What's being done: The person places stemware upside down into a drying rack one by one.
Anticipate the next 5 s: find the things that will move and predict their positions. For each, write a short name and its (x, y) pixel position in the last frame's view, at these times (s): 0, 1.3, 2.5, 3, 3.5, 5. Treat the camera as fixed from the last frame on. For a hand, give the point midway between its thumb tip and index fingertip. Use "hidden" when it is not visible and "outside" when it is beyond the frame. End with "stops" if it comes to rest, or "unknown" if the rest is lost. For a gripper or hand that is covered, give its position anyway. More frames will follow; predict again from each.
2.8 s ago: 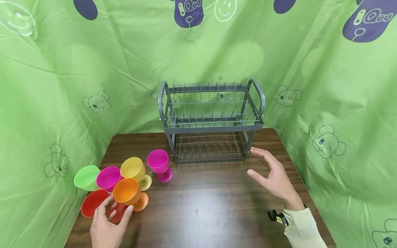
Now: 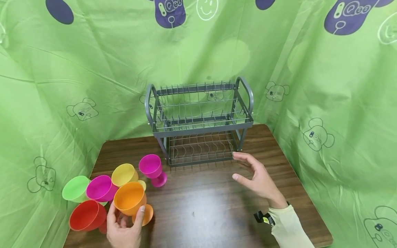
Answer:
orange plastic goblet: (132, 201) (176, 187) (192, 192) (194, 192) (193, 191) (195, 171)
left hand: (127, 204) (175, 188) (194, 193) (197, 193) (195, 191) (182, 188)
right hand: (234, 166) (213, 180) (201, 190) (200, 190) (200, 188) (213, 169)

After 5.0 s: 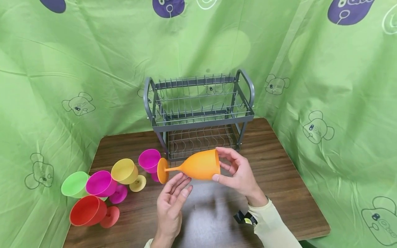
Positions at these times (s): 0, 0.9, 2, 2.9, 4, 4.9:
orange plastic goblet: (196, 166) (192, 167) (191, 165) (185, 159) (177, 116) (198, 84)
left hand: (183, 184) (187, 172) (187, 169) (180, 161) (169, 115) (193, 79)
right hand: (214, 164) (209, 166) (208, 166) (213, 157) (251, 124) (254, 113)

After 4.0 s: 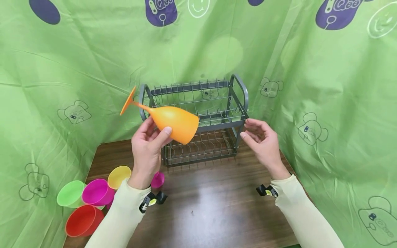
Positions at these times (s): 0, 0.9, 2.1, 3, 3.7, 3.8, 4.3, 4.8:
orange plastic goblet: (171, 122) (192, 90) (217, 87) (221, 91) stops
left hand: (164, 121) (187, 85) (215, 82) (220, 88) (220, 88) (220, 88) (217, 84) (210, 86)
right hand: (245, 127) (248, 116) (244, 113) stops

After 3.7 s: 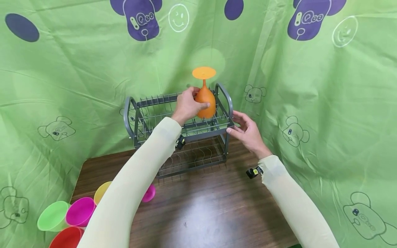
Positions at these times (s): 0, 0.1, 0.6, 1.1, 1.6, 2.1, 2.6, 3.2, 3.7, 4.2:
red plastic goblet: (66, 239) (66, 239) (66, 239) (66, 239) (66, 239) (66, 239) (66, 239) (66, 239) (66, 239) (61, 246)
left hand: (204, 96) (204, 96) (201, 93) (194, 96) (185, 108) (157, 131) (113, 156) (61, 212) unknown
right hand: (229, 121) (230, 121) (230, 121) (230, 120) (229, 121) (231, 122) (235, 127) (234, 137) (227, 147) (213, 161)

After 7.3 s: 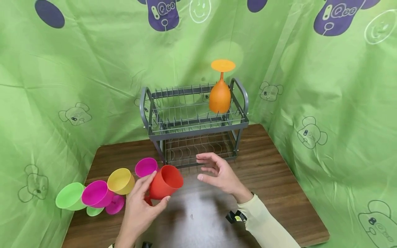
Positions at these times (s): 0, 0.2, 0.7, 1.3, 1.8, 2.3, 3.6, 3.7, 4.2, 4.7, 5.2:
red plastic goblet: (164, 185) (173, 183) (183, 186) (186, 186) (188, 183) (189, 177) (185, 175) (184, 176) (182, 176) (185, 175) (181, 171)
left hand: (161, 186) (171, 185) (184, 187) (187, 186) (188, 184) (184, 178) (178, 178) (178, 177) (178, 179) (181, 178) (177, 174)
right hand: (197, 167) (195, 171) (193, 176) (193, 180) (195, 178) (200, 174) (203, 173) (202, 175) (200, 175) (202, 175) (204, 172)

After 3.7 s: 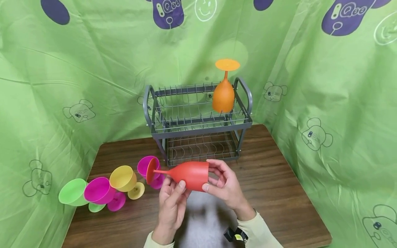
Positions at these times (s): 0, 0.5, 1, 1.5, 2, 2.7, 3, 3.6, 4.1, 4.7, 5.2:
red plastic goblet: (186, 175) (186, 175) (187, 175) (183, 170) (176, 166) (176, 137) (177, 121) (185, 100) (188, 92) (197, 90) (197, 93)
left hand: (180, 176) (180, 178) (183, 177) (179, 173) (171, 168) (170, 136) (171, 119) (179, 96) (184, 86) (194, 84) (194, 89)
right hand: (204, 174) (203, 175) (204, 175) (206, 172) (220, 159) (243, 139) (249, 132) (252, 121) (252, 118) stops

